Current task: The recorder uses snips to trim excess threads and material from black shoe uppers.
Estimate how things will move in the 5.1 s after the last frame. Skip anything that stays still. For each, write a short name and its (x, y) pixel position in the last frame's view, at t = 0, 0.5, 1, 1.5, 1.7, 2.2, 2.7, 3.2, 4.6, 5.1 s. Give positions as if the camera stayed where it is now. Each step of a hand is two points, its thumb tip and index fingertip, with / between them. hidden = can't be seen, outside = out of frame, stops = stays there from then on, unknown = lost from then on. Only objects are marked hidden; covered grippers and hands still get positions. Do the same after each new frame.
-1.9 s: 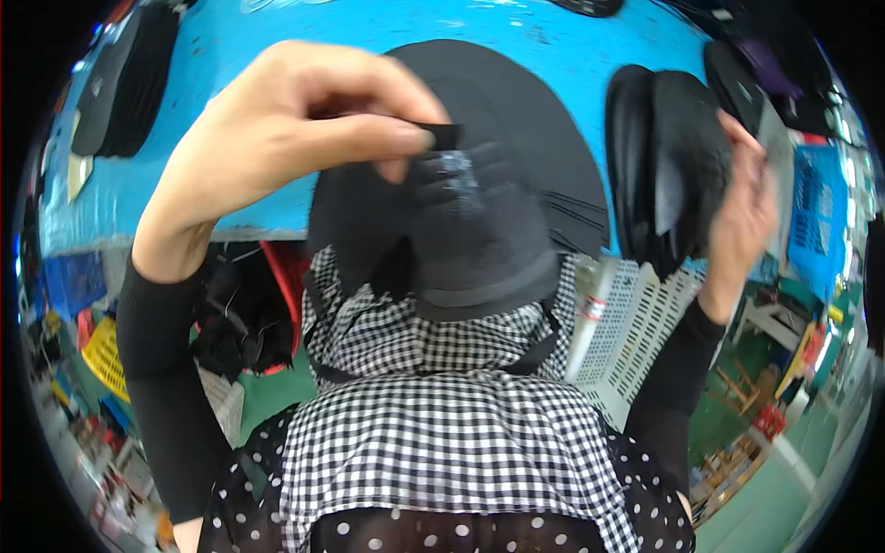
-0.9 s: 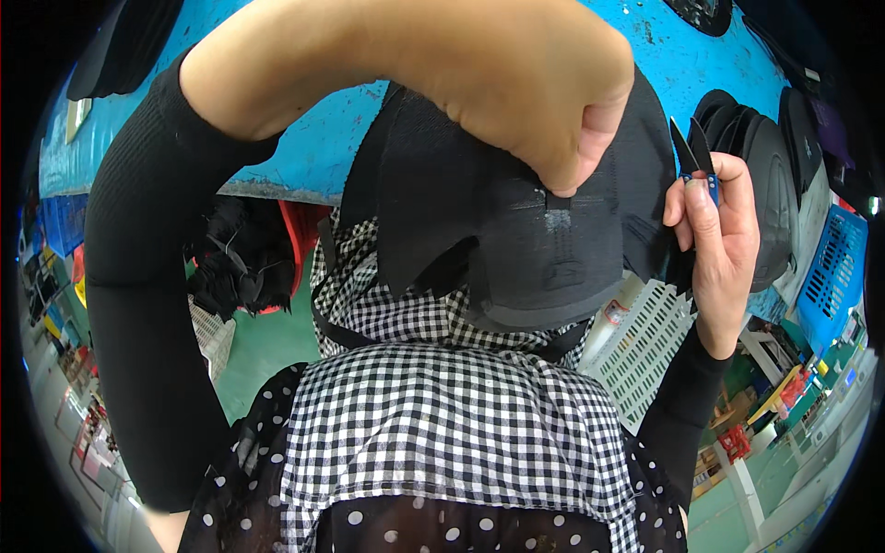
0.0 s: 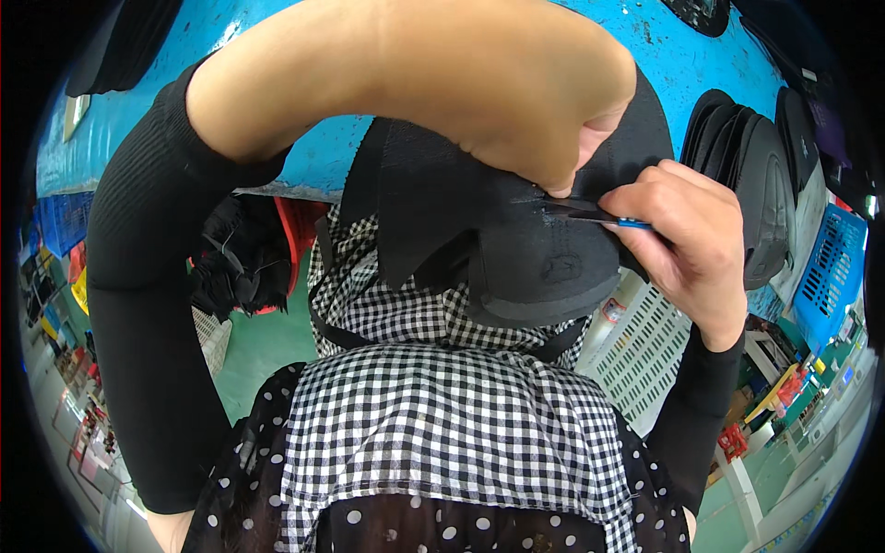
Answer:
blue-handled thread snips: (615, 218) (618, 192) (621, 132) (545, 210) (503, 218) (632, 218) (737, 227) (622, 175) (707, 119) (803, 283)
black shoe upper: (526, 200) (526, 200) (526, 200) (526, 200) (550, 145) (782, 222) (769, 192) (769, 192) (769, 192) hidden
black shoe upper: hidden hidden hidden hidden hidden (539, 173) (539, 173) (539, 173) (623, 102) (775, 199)
short black webbing strip: (559, 198) (553, 135) (568, 135) (590, 90) (658, 2) (579, 98) (564, 177) (561, 150) outside (445, 145)
left hand: (576, 164)/(562, 136) (583, 91)/(558, 95) (571, 96)/(562, 99) (596, 80)/(589, 86) outside (611, 161)/(592, 147) (577, 151)/(558, 146) (571, 109)/(537, 99) outside (438, 148)/(434, 141)
right hand: (611, 232)/(620, 207) (617, 200)/(628, 182) (632, 142)/(645, 127) (568, 217)/(562, 155) (546, 215)/(547, 152) (786, 283)/(799, 256) (711, 222)/(723, 197) (625, 183)/(635, 169) (667, 109)/(680, 105) (793, 264)/(791, 244)

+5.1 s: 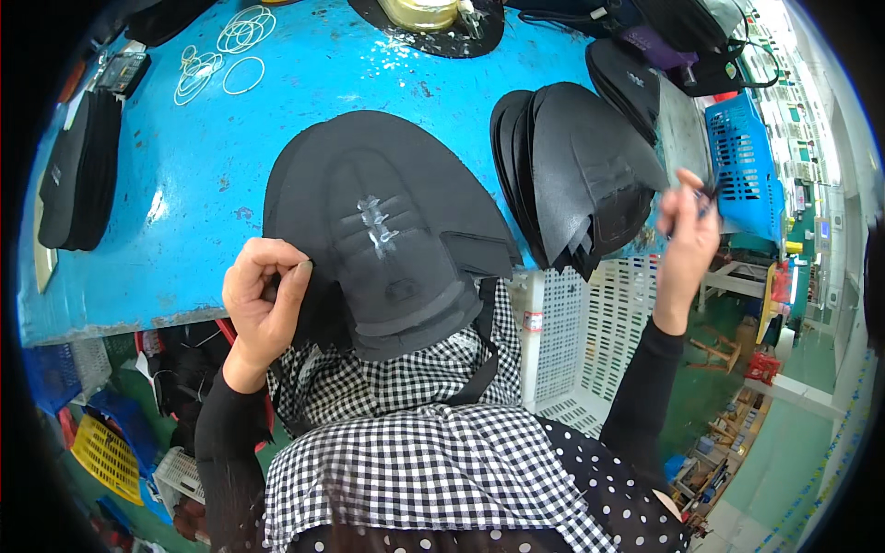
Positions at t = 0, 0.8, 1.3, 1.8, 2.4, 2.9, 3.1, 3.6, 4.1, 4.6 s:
blue-handled thread snips: (705, 198) (664, 200) (527, 322) (510, 274) (380, 363) (177, 232) (129, 189) (140, 209) (149, 186) (162, 176)
short black webbing strip: (307, 264) (213, 278) (225, 295) hidden hidden hidden hidden hidden hidden hidden
red plastic bag: hidden hidden hidden (271, 355) (271, 355) (271, 355) (271, 355) (312, 337) (323, 320) (345, 323)
left hand: (304, 267)/(297, 264) (205, 287)/(211, 266) (220, 302)/(224, 284) (222, 318)/(230, 325) (306, 285)/(295, 257) (321, 299)/(323, 293) (326, 297)/(326, 288) (324, 345)/(318, 335) (340, 315)/(334, 306) (348, 312)/(343, 306)
right hand: (684, 189)/(674, 173) (662, 178)/(635, 165) (502, 342)/(511, 333) (461, 292)/(471, 293) (370, 379)/(377, 391) (181, 201)/(204, 261) (134, 198)/(153, 224) (141, 225)/(170, 238) (156, 200)/(185, 225) (168, 190)/(200, 226)

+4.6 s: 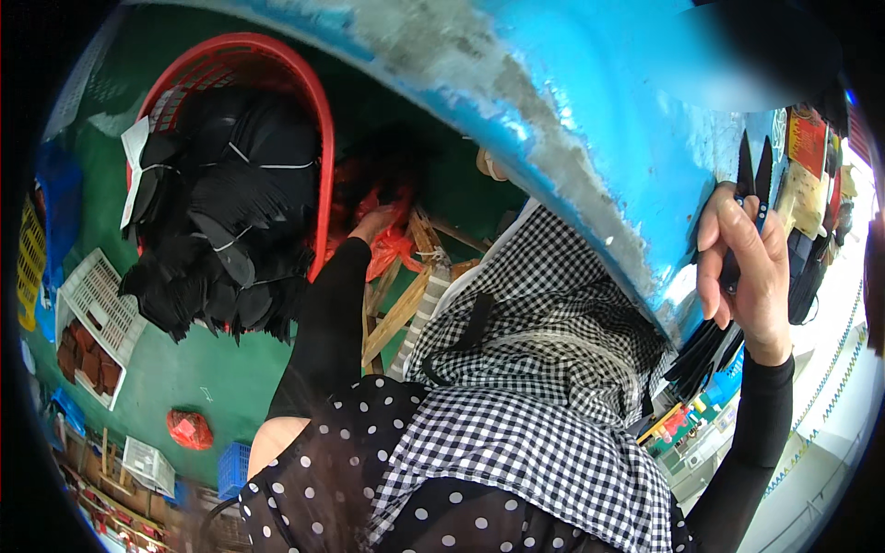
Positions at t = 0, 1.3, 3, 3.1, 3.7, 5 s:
blue-handled thread snips: (751, 202) (756, 211) (565, 344) (484, 262) hidden hidden
red plastic bag: (380, 221) (351, 255) (370, 261) (383, 251) (381, 235) (385, 201)
long black webbing strap: hidden hidden (362, 220) (376, 211) (381, 192) (372, 298)
left hand: (384, 211)/(380, 201) (389, 207)/(390, 203) (314, 265)/(322, 254) (353, 264)/(361, 254) (436, 282)/(448, 274) (303, 207)/(322, 194)
right hand: (729, 193)/(701, 243) (725, 203)/(700, 265) (543, 350)/(517, 353) (462, 275)/(436, 268) (381, 246)/(367, 226) (426, 357)/(419, 352)

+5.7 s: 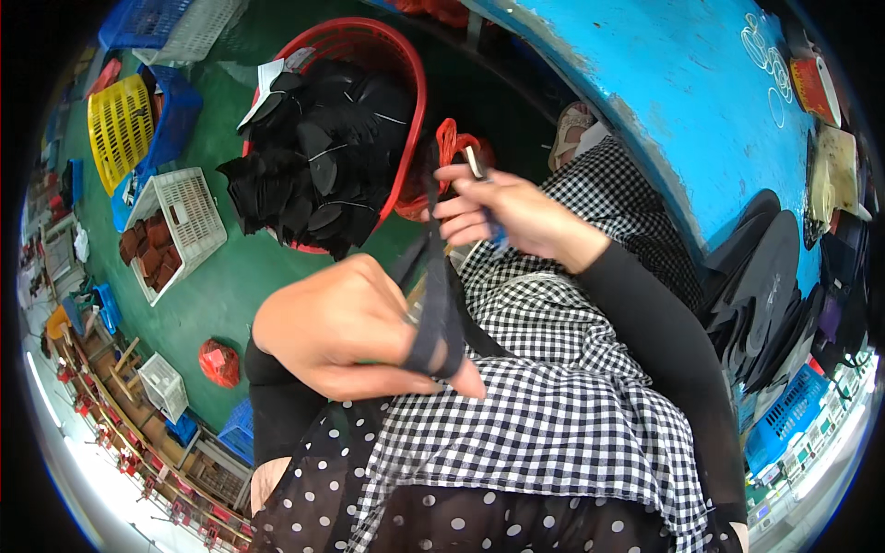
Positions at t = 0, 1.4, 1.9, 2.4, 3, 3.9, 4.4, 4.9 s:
blue-handled thread snips: (484, 191) (594, 176) (488, 141) (435, 348) (542, 186) (756, 327) (834, 394) (834, 359)
long black webbing strap: (436, 283) (372, 31) (447, 229) (392, 223) (277, 336) (705, 330) (762, 360) (724, 358)
left hand: (422, 385)/(473, 377) (183, 89)/(283, 37) (413, 220)/(415, 220) (422, 42)/(449, 38) unknown
right hand: (460, 178)/(438, 179) (573, 170)/(539, 145) (453, 161)/(426, 160) (438, 376)/(423, 383) (520, 187)/(494, 179) (710, 312)/(698, 325) unknown

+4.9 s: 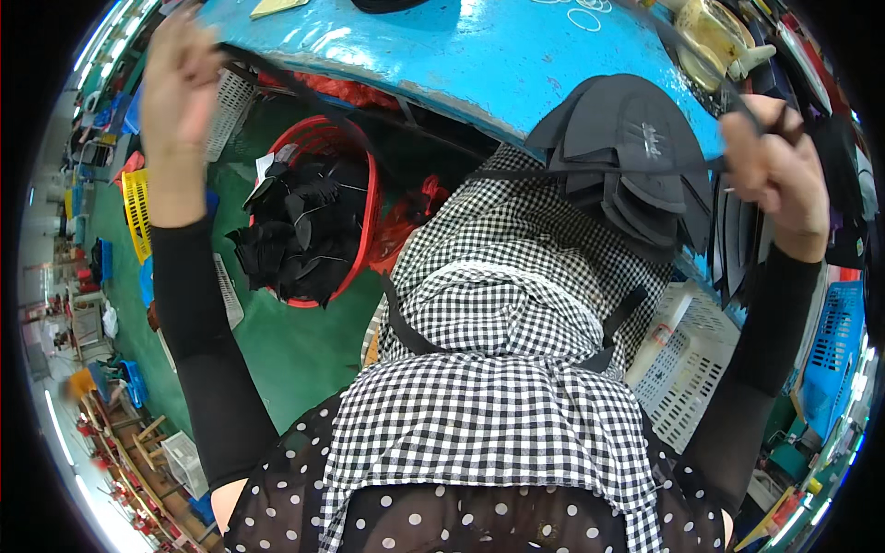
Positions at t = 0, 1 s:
blue-handled thread snips: (747, 124) (734, 237)
long black webbing strap: (532, 174) (529, 146)
left hand: (176, 31)/(188, 34) (295, 93)/(292, 104)
right hand: (767, 121)/(732, 112) (706, 233)/(698, 260)

